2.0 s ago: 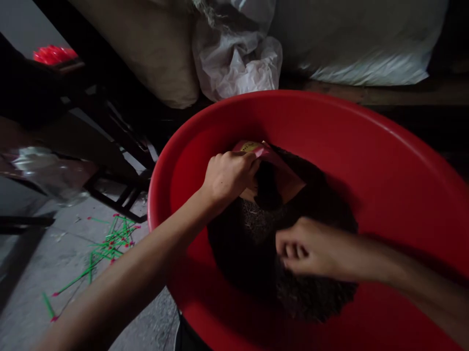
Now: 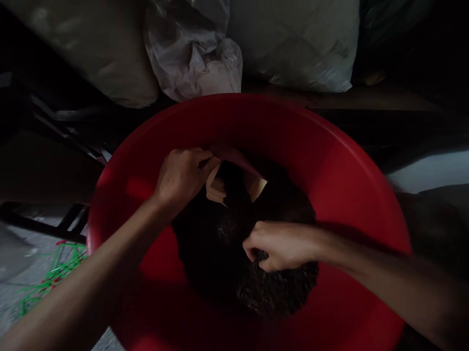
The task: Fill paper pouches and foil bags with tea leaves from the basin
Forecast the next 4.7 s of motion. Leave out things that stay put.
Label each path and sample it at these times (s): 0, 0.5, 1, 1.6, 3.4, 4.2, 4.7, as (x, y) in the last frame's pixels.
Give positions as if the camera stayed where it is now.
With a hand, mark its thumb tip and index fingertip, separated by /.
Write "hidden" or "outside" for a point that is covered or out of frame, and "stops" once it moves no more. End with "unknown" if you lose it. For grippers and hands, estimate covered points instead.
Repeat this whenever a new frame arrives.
right hand: (261, 257)/(252, 258) (282, 242)/(276, 238) unknown

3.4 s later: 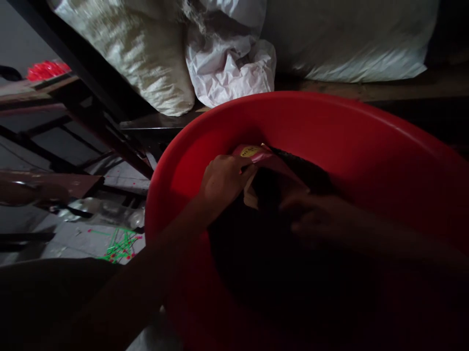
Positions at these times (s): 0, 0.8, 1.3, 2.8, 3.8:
red paper pouch: (267, 177) (271, 178) (271, 175) (270, 176) (270, 148)
left hand: (255, 164)/(253, 171) (255, 164)/(251, 171) (254, 164)/(250, 171) (260, 157)/(254, 168) (242, 132)/(246, 138)
right hand: (295, 204)/(289, 190) (305, 189)/(300, 183) (292, 228)/(279, 216) (294, 198)/(303, 205) (278, 171)/(277, 160)

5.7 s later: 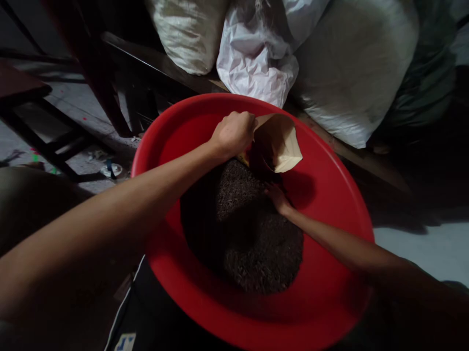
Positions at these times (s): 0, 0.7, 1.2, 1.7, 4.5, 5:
red paper pouch: (273, 144) (274, 144) (265, 140) (274, 150) (266, 153) (266, 163)
left hand: (252, 124)/(251, 132) (251, 124)/(244, 136) (257, 132)/(248, 141) (256, 130)/(245, 136) (236, 199)/(237, 178) (240, 206)/(238, 190)
right hand: (262, 193)/(258, 187) (232, 223)/(225, 205) (278, 162)/(282, 138) (267, 182)/(269, 180) (296, 138)/(298, 140) (289, 144)/(291, 149)

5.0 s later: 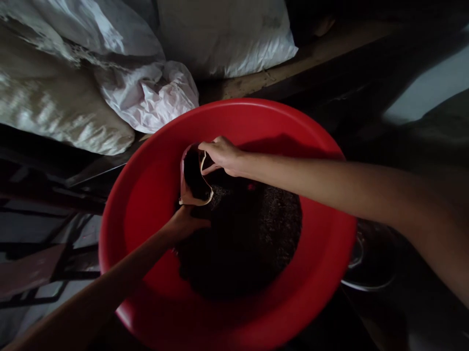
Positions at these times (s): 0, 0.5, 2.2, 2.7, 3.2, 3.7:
red paper pouch: (195, 175) (194, 170) (189, 146) (181, 160) (187, 158) hidden
left hand: (211, 222)/(209, 205) (205, 190)/(193, 175) (185, 134)/(189, 129) (177, 148)/(184, 146) (184, 160)/(188, 144) unknown
right hand: (197, 145)/(200, 148) (196, 153)/(200, 161) (225, 186)/(223, 177) (212, 235)/(205, 216) (182, 227)/(174, 213) (144, 149)/(137, 125)

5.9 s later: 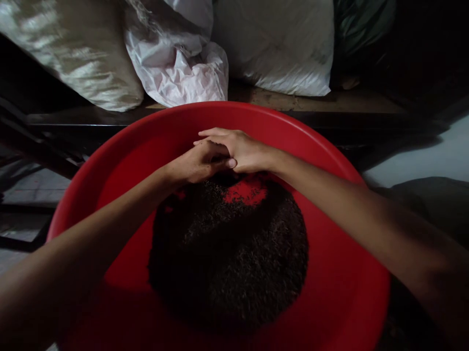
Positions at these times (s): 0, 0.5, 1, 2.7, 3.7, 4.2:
red paper pouch: (223, 176) (227, 180) (229, 183) (230, 187) stops
left hand: (238, 164)/(229, 170) (257, 160)/(242, 158) (259, 163)/(239, 165) (265, 153)/(235, 171) (253, 175)/(225, 172) unknown
right hand: (218, 166)/(193, 145) (210, 162)/(189, 134) (209, 165)/(189, 139) (219, 169)/(215, 167) (213, 169)/(197, 152) (216, 163)/(205, 157)

